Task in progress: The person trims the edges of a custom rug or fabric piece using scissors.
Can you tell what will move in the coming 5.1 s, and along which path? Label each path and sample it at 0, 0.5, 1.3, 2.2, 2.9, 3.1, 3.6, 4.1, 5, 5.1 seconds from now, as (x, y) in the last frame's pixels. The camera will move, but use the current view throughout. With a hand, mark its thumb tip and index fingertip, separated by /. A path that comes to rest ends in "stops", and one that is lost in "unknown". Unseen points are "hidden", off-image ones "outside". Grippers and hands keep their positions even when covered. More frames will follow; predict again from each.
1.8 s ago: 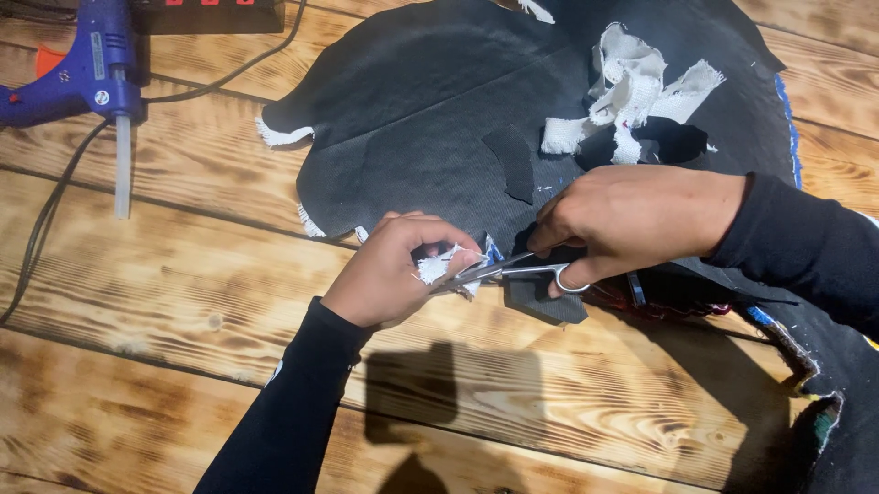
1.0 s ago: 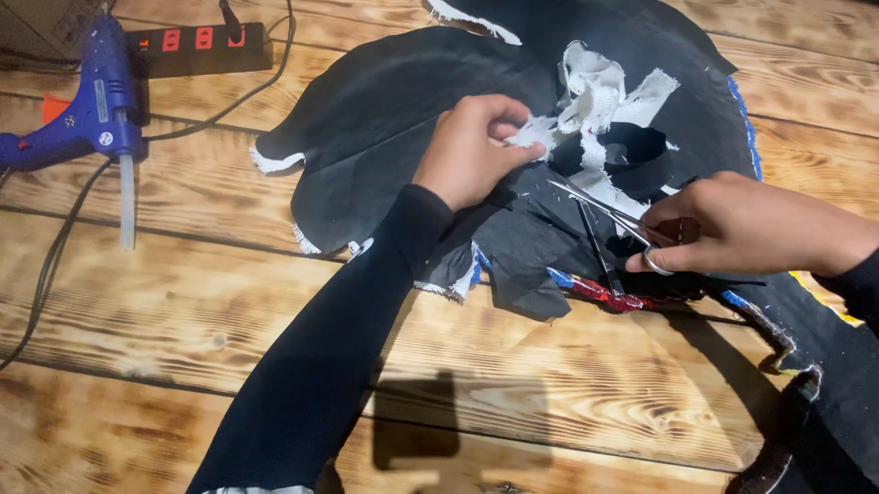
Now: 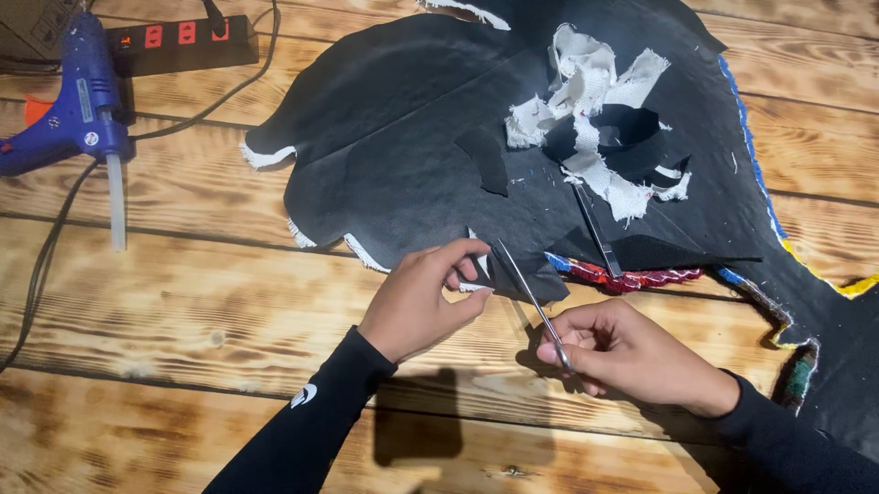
metal scissors: (537, 307) (525, 292) (512, 314) (515, 339) (521, 340) (528, 336) (534, 335) (499, 357) (496, 347) (496, 347)
left hand: (487, 296)/(488, 250) (492, 289)/(481, 252) (452, 275)/(458, 265) (464, 275)/(459, 273) (475, 292)/(470, 279) (477, 291)/(476, 279) (482, 294)/(468, 272) (471, 295)/(466, 277) (473, 292)/(470, 287) (472, 292)/(471, 288)
right hand: (544, 355)/(555, 370) (535, 336)/(521, 341) (532, 374)/(527, 386) (529, 392)/(556, 405) (533, 379)/(552, 408) (555, 376)/(543, 395) (558, 373)/(553, 397) (492, 412)/(528, 428) (498, 396)/(482, 407) (500, 397)/(481, 405)

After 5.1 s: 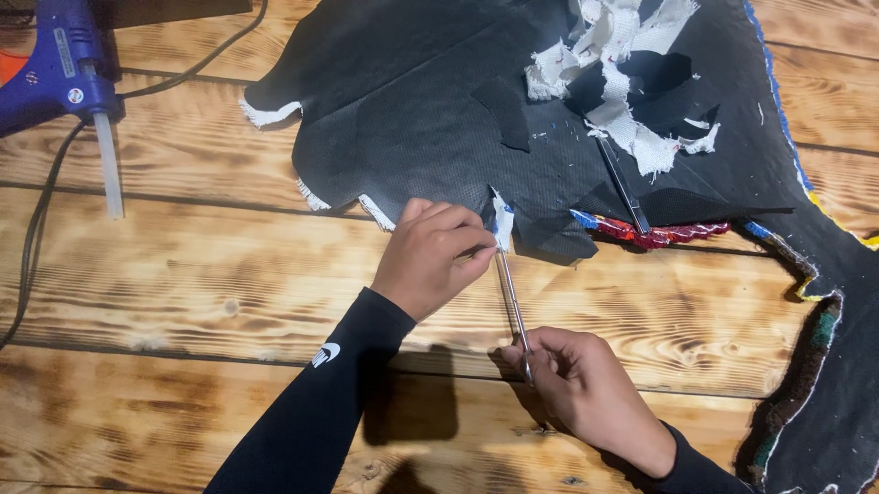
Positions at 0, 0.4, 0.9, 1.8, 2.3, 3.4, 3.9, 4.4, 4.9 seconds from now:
right hand: (522, 358)/(503, 367) (517, 351)/(527, 380) (527, 348)/(519, 373) (519, 339)/(538, 378) (523, 332)/(532, 371) (523, 332)/(523, 369) (520, 330)/(523, 367) (514, 328)/(503, 361) (503, 330)/(506, 370)

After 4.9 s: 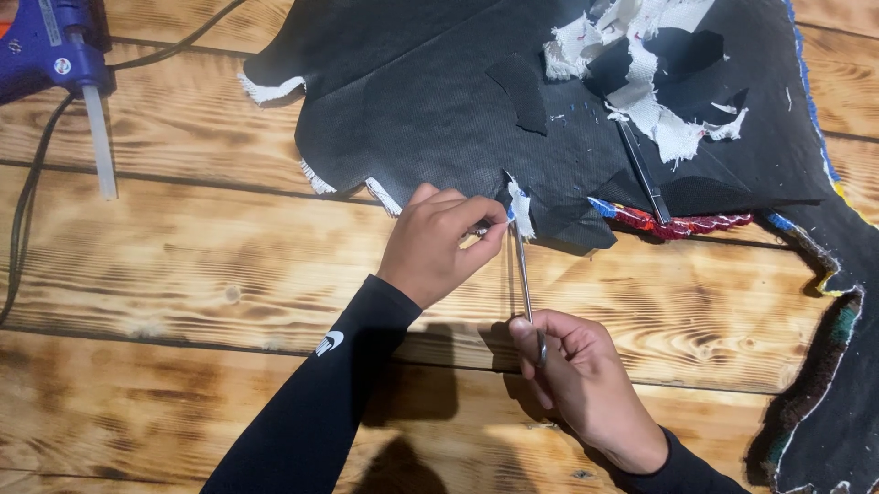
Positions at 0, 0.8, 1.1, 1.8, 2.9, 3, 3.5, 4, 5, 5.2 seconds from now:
metal scissors: (526, 288) (534, 282) (539, 281) (533, 295) (544, 279) (543, 282) stops
right hand: (519, 324)/(520, 365) (539, 316)/(529, 352) (546, 321)/(539, 354) (540, 339)/(534, 370) (553, 312)/(554, 356) (558, 318)/(551, 356) (547, 320)/(536, 351) stops

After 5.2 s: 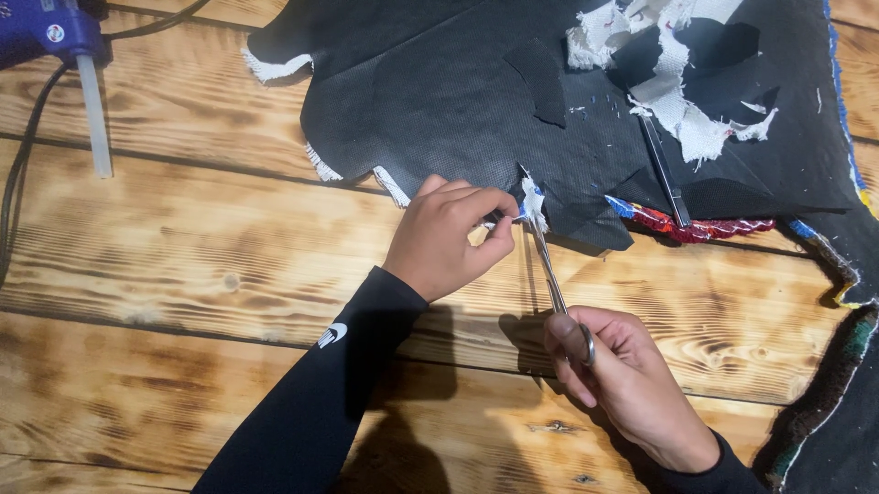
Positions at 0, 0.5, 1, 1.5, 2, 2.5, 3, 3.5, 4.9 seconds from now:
metal scissors: (552, 283) (549, 285) (550, 282) (554, 286) (557, 287) (556, 295) (548, 293) (555, 318) (539, 297)
left hand: (509, 224)/(509, 218) (509, 227)/(507, 221) (525, 225)/(514, 213) (527, 225)/(518, 206) (525, 231)/(517, 207) (510, 210)/(508, 210) (509, 211)/(508, 214) (518, 246)/(509, 221) (518, 226)/(512, 214)
right hand: (565, 321)/(551, 352) (560, 322)/(548, 351) (559, 324)/(550, 353) (567, 324)/(572, 366) (575, 322)/(563, 362) (571, 328)/(569, 367) (565, 333)/(566, 363) (551, 362)/(599, 384) (529, 350)/(548, 348)

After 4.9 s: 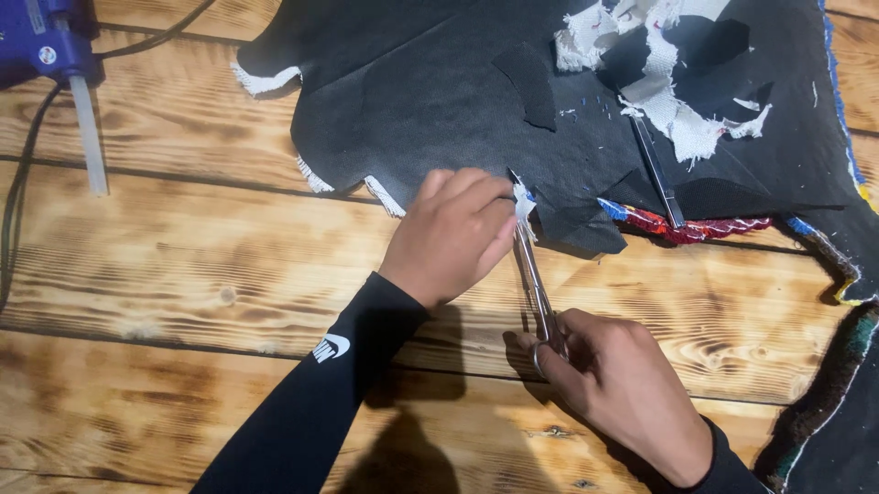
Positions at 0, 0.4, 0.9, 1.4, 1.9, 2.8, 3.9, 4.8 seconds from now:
metal scissors: (537, 295) (538, 298) (549, 301) (544, 303) (544, 303) (556, 309) (560, 303) (558, 292)
left hand: (514, 225)/(508, 213) (519, 210)/(552, 204) (529, 224)/(527, 221) (540, 224)/(541, 221) (541, 226)/(536, 224) (539, 220)/(537, 222) stops
right hand: (529, 349)/(547, 346) (524, 349)/(547, 354) (531, 352)/(563, 360) (532, 358)/(555, 360) (537, 363)/(549, 356) (560, 355)/(582, 390) (559, 347)/(622, 372) (554, 337)/(608, 358)

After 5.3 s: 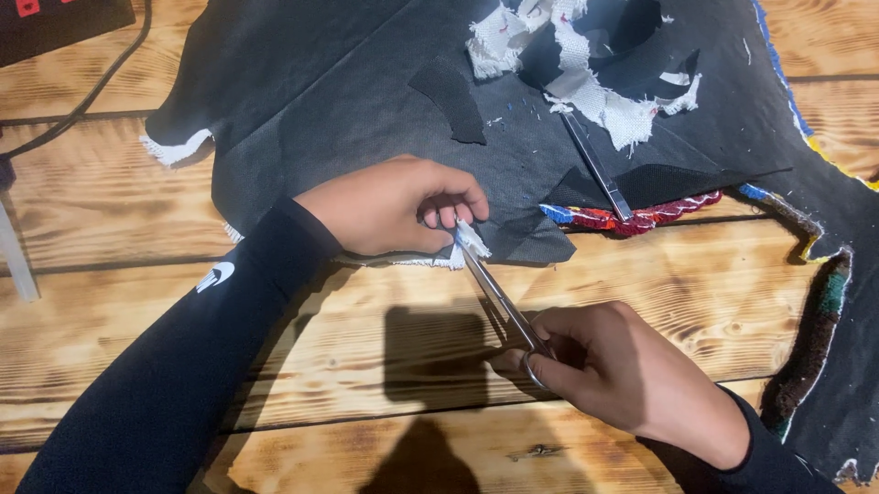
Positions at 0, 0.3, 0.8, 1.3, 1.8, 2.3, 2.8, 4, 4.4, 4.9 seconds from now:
left hand: (448, 243)/(479, 218) (448, 238)/(476, 221) (450, 238)/(455, 222) (450, 234)/(453, 219) (446, 233)/(446, 219) stops
right hand: (515, 358)/(555, 371) (510, 358)/(555, 373) (514, 353)/(521, 359) (505, 348)/(557, 368) (505, 351)/(568, 368) (502, 347)/(568, 368) (519, 334)/(525, 367) (510, 336)/(524, 368) (517, 336)/(531, 369) (521, 331)/(524, 363)

